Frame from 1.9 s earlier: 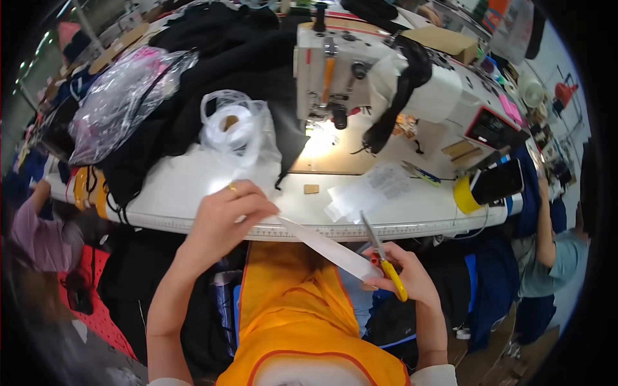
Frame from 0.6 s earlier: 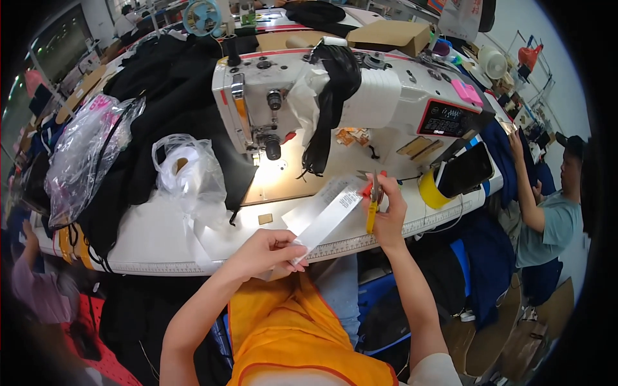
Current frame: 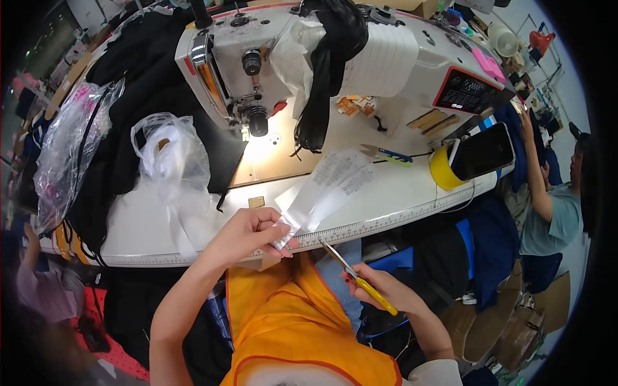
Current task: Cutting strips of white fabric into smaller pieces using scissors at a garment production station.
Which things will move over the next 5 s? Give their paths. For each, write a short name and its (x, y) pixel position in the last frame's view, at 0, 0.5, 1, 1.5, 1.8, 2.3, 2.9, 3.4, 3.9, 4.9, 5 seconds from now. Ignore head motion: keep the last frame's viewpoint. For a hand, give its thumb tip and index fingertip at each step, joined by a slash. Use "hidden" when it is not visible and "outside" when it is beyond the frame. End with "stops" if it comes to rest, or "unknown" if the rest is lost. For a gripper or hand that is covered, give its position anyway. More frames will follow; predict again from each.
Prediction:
yellow and red handled scissors: (357, 279) (338, 271) (359, 262) (405, 202) (447, 193) (404, 173) (345, 276) (339, 273) (337, 263) (411, 177) (409, 169)
white label ribbon strip: (293, 222) (296, 237) (301, 240) (340, 240) (356, 225) (326, 204) (298, 223) (294, 224) (298, 230) (329, 214) (328, 209)
left hand: (285, 227)/(289, 230) (294, 240)/(295, 245) (294, 234)/(300, 237) (312, 265)/(309, 261) (308, 250)/(307, 250) (290, 229)/(292, 234) (291, 225)/(292, 227) (290, 224)/(292, 229) (296, 229)/(298, 232) (294, 240)/(294, 243) (293, 238)/(293, 239)
right hand: (350, 295)/(346, 278) (326, 289)/(329, 259) (346, 277)/(340, 258) (375, 217)/(383, 192) (418, 200)/(428, 172) (388, 171)/(399, 147) (335, 291)/(332, 272) (330, 288)/(331, 266) (330, 276)/(323, 260) (385, 184)/(397, 158) (386, 174)/(398, 151)

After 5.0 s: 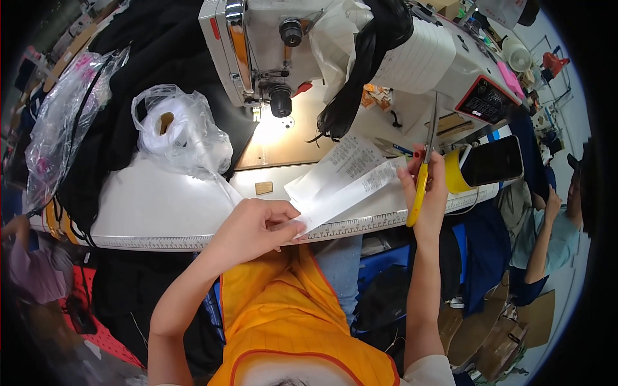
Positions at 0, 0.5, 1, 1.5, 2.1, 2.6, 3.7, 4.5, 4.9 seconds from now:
yellow and red handled scissors: (424, 169) (373, 262) (336, 258) (369, 231) (500, 281) hidden hidden (433, 172) (418, 178)
white label ribbon strip: (340, 201) (300, 208) (299, 221) (318, 247) (350, 226) hidden (235, 189) (347, 200) (307, 203)
roll of white label ribbon: (165, 124) (165, 124) (165, 124) (165, 124) (173, 143) (173, 126) (158, 116) stops
small clear plastic bag: (188, 146) (188, 146) (188, 146) (188, 146) (180, 125) (184, 130) (160, 141) stops
left hand: (301, 228)/(300, 229) (294, 209)/(293, 213) (300, 218)/(299, 225) (321, 251)/(313, 245) (217, 180)/(217, 160) (189, 160)/(177, 129) (330, 282)/(329, 269) (306, 229)/(303, 227) (296, 205)/(294, 208)
right hand: (401, 171)/(415, 149) (358, 276)/(360, 248) (325, 272)/(326, 248) (325, 255)/(341, 223) (479, 282)/(502, 258) unknown

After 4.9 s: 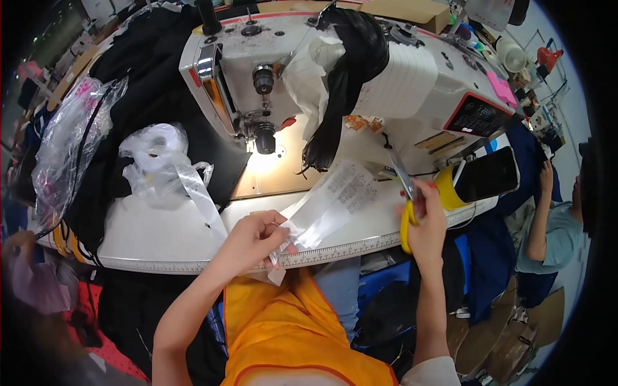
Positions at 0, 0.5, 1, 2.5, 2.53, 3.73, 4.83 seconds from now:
yellow and red handled scissors: (410, 198) (341, 286) (342, 281) (350, 287) (349, 287) (408, 214) (390, 260)
white label ribbon strip: (301, 229) (304, 247) (304, 247) (303, 239) (304, 240) (332, 242) (302, 237)
left hand: (290, 231)/(289, 233) (299, 247)/(300, 250) (303, 249)/(306, 250) (300, 243)/(301, 246) (300, 242)/(301, 245) (299, 263)/(298, 260) (296, 243)/(294, 244)
right hand: (396, 214)/(411, 188) (331, 302)/(330, 279) (333, 298)/(330, 272) (345, 303)/(349, 276) (340, 302)/(344, 277) (380, 227)/(393, 198) (375, 276)/(383, 244)

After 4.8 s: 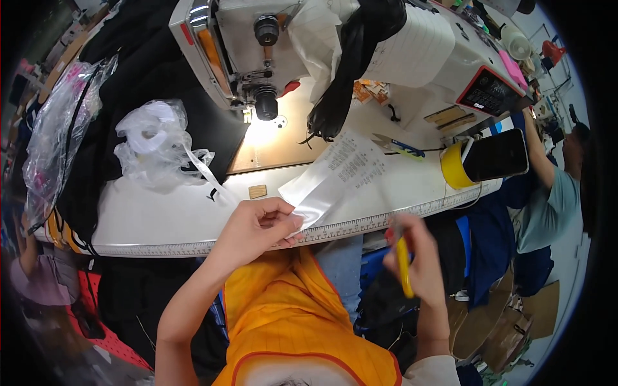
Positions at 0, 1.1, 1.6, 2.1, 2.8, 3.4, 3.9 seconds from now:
yellow and red handled scissors: (400, 241) (367, 231) (368, 283) (433, 293) (446, 211) (434, 158) (381, 274)
white label ribbon strip: (307, 214) (311, 253) (269, 240) (294, 238) (364, 243) (350, 199) (319, 215)
roll of white label ribbon: (149, 129) (149, 129) (148, 145) (153, 135) (151, 143) stops
small clear plastic bag: (157, 155) (157, 155) (149, 126) (157, 119) (158, 129) stops
left hand: (301, 220)/(299, 222) (312, 271)/(314, 248) (187, 172)/(193, 159) (170, 163)/(174, 151) (333, 266)/(339, 258) (314, 234)/(313, 235) (310, 223)/(308, 226)
right hand: (384, 257)/(392, 224) (320, 263)/(340, 221) (348, 300)/(356, 279) (418, 290)/(432, 281) (407, 221)/(427, 189) (408, 160)/(422, 139) (373, 286)/(376, 258)

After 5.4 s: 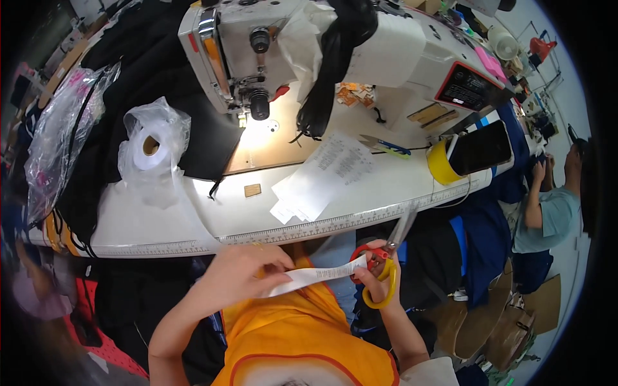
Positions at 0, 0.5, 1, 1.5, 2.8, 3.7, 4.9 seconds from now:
yellow and red handled scissors: (388, 256) (366, 278) (368, 278) (408, 252) (462, 310) (448, 244) (376, 176)
white label ribbon strip: (317, 275) (290, 284) (295, 280) (340, 268) (314, 210) (345, 282) (311, 214)
roll of white label ribbon: (151, 146) (151, 146) (151, 146) (151, 146) (154, 150) (140, 129) (140, 129)
small clear plastic bag: (156, 134) (156, 134) (156, 134) (156, 134) (168, 139) (144, 137) (144, 137)
pile of cut white labels: (323, 178) (326, 134) (325, 107) (322, 141) stops
left hand: (294, 281)/(291, 269) (303, 167)/(313, 153) (332, 138)/(325, 111) (313, 288)/(319, 266) (176, 178)/(152, 137) (298, 316)/(316, 294) (286, 229)/(283, 233)
right hand: (350, 276)/(365, 247) (341, 291)/(351, 269) (340, 292)/(351, 268) (365, 269)/(388, 238) (453, 310)/(464, 303) (395, 283)/(407, 230) (379, 184)/(378, 157)

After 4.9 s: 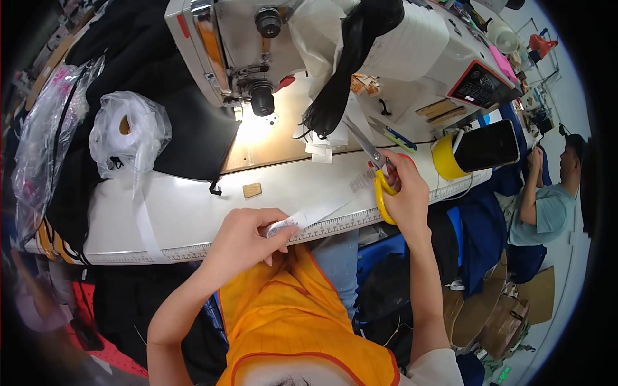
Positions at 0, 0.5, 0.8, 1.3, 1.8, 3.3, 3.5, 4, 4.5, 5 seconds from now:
yellow and red handled scissors: (380, 172) (353, 284) (323, 270) (327, 267) (411, 199) (342, 259) (365, 227) (406, 180) (325, 269) (338, 263)
white label ribbon strip: (314, 213) (294, 213) (292, 224) (284, 226) (329, 236) (302, 254) (319, 254) (293, 219) (293, 222) (289, 237)
left hand: (289, 231)/(285, 233) (286, 221)/(284, 225) (292, 231)/(290, 238) (289, 226)/(290, 236) (299, 256)/(296, 262) (304, 246)/(301, 247) (315, 258)/(310, 253) (287, 226)/(283, 229) (290, 221)/(289, 226) (291, 229)/(288, 231)
right hand: (384, 180)/(383, 153) (341, 305)/(340, 276) (313, 287)/(312, 261) (315, 286)/(317, 258) (376, 214)/(392, 183) (327, 289)/(325, 246) (335, 254)/(345, 216) (399, 183)/(415, 154) (320, 281)/(314, 257) (321, 282)/(321, 251)

